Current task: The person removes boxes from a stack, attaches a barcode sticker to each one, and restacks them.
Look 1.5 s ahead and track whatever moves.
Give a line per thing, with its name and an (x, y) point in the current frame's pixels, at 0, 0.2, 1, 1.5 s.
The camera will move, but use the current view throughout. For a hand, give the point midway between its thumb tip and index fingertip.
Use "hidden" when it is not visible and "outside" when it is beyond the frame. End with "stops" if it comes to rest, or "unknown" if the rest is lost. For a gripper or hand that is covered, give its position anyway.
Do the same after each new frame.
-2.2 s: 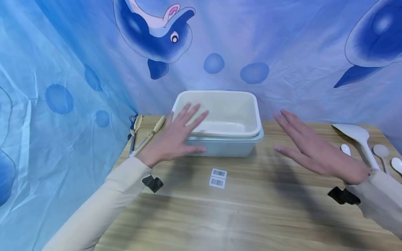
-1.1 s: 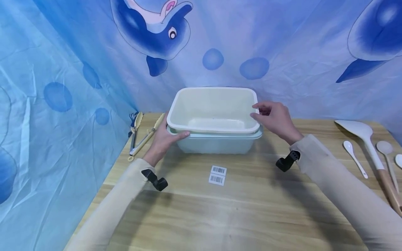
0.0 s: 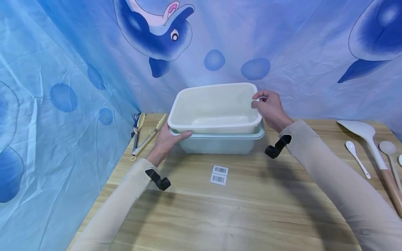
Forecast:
white plastic box: (216, 110) (216, 111) (219, 96) (229, 83)
right hand: (251, 103) (251, 103) (260, 80) (275, 64)

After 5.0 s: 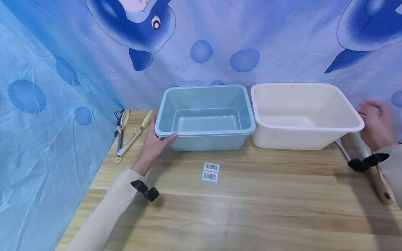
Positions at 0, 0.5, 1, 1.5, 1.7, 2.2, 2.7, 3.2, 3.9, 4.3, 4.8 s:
white barcode sticker: (212, 167) (212, 167) (212, 167) (216, 165) (217, 166) (226, 160) (234, 162) (232, 167) (234, 176) (241, 173) (242, 166)
white barcode sticker: (210, 176) (210, 176) (210, 176) (217, 175) (218, 176) (226, 173) (233, 175) (235, 181) (234, 185) (237, 187) (234, 186)
pale blue sticker backing sheet: (210, 172) (210, 172) (210, 172) (217, 170) (217, 171) (226, 167) (233, 168) (235, 175) (234, 181) stops
left hand: (162, 123) (185, 170) (200, 171) (206, 172) (206, 171) (213, 168) (223, 171) (230, 175) (229, 179) (229, 182) (224, 185)
right hand: (363, 103) (313, 159) (235, 168) (221, 170) (221, 170) (231, 168) (237, 170) (232, 175) (232, 177) (240, 174) (246, 163)

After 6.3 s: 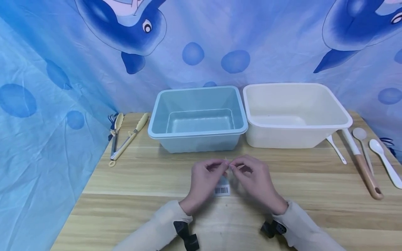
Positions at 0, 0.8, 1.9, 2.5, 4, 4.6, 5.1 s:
white barcode sticker: (227, 163) (223, 162) (199, 149) (197, 144) stops
left hand: (226, 164) (213, 167) (190, 153) (189, 148) (194, 152) (194, 151) (205, 177)
right hand: (228, 168) (230, 161) (203, 151) (201, 148) (197, 152) (200, 150) (223, 166)

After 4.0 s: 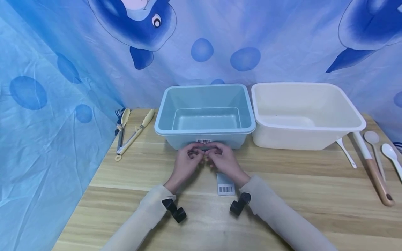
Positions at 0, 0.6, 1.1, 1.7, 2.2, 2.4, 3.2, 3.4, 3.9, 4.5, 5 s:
left hand: (200, 150) (200, 149) (211, 175) (216, 188) (220, 186) (221, 184) (228, 184) (227, 185) (225, 182) (217, 180) (216, 181)
right hand: (203, 150) (206, 148) (229, 165) (230, 188) (230, 186) (231, 182) (227, 186) (227, 186) (228, 189) (227, 192) (230, 193)

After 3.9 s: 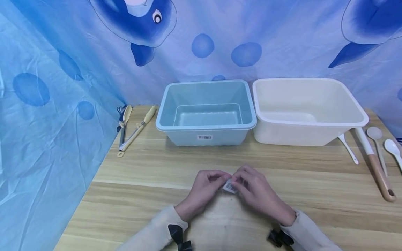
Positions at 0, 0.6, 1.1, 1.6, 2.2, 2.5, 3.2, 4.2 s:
white barcode sticker: (230, 186) (231, 185) (232, 187) (235, 182) (233, 182) (234, 175) (242, 169) (298, 147)
pale blue sticker backing sheet: (229, 183) (225, 181) (225, 181) (232, 171) stops
left hand: (227, 178) (219, 176) (218, 177) (220, 177) (229, 184) (224, 176) (232, 169) (286, 150)
right hand: (229, 185) (228, 188) (231, 189) (234, 184) (232, 185) (238, 174) (248, 172) (304, 151)

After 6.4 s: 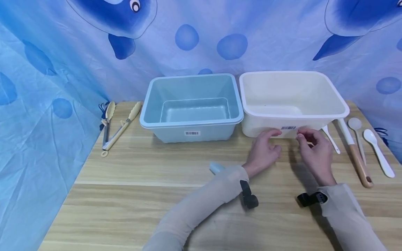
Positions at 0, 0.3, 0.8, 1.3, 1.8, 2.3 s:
left hand: (280, 140) (288, 136) (286, 137) (286, 138) (278, 142) (219, 112)
right hand: (297, 132) (293, 130) (291, 130) (290, 131) (294, 133) (315, 114)

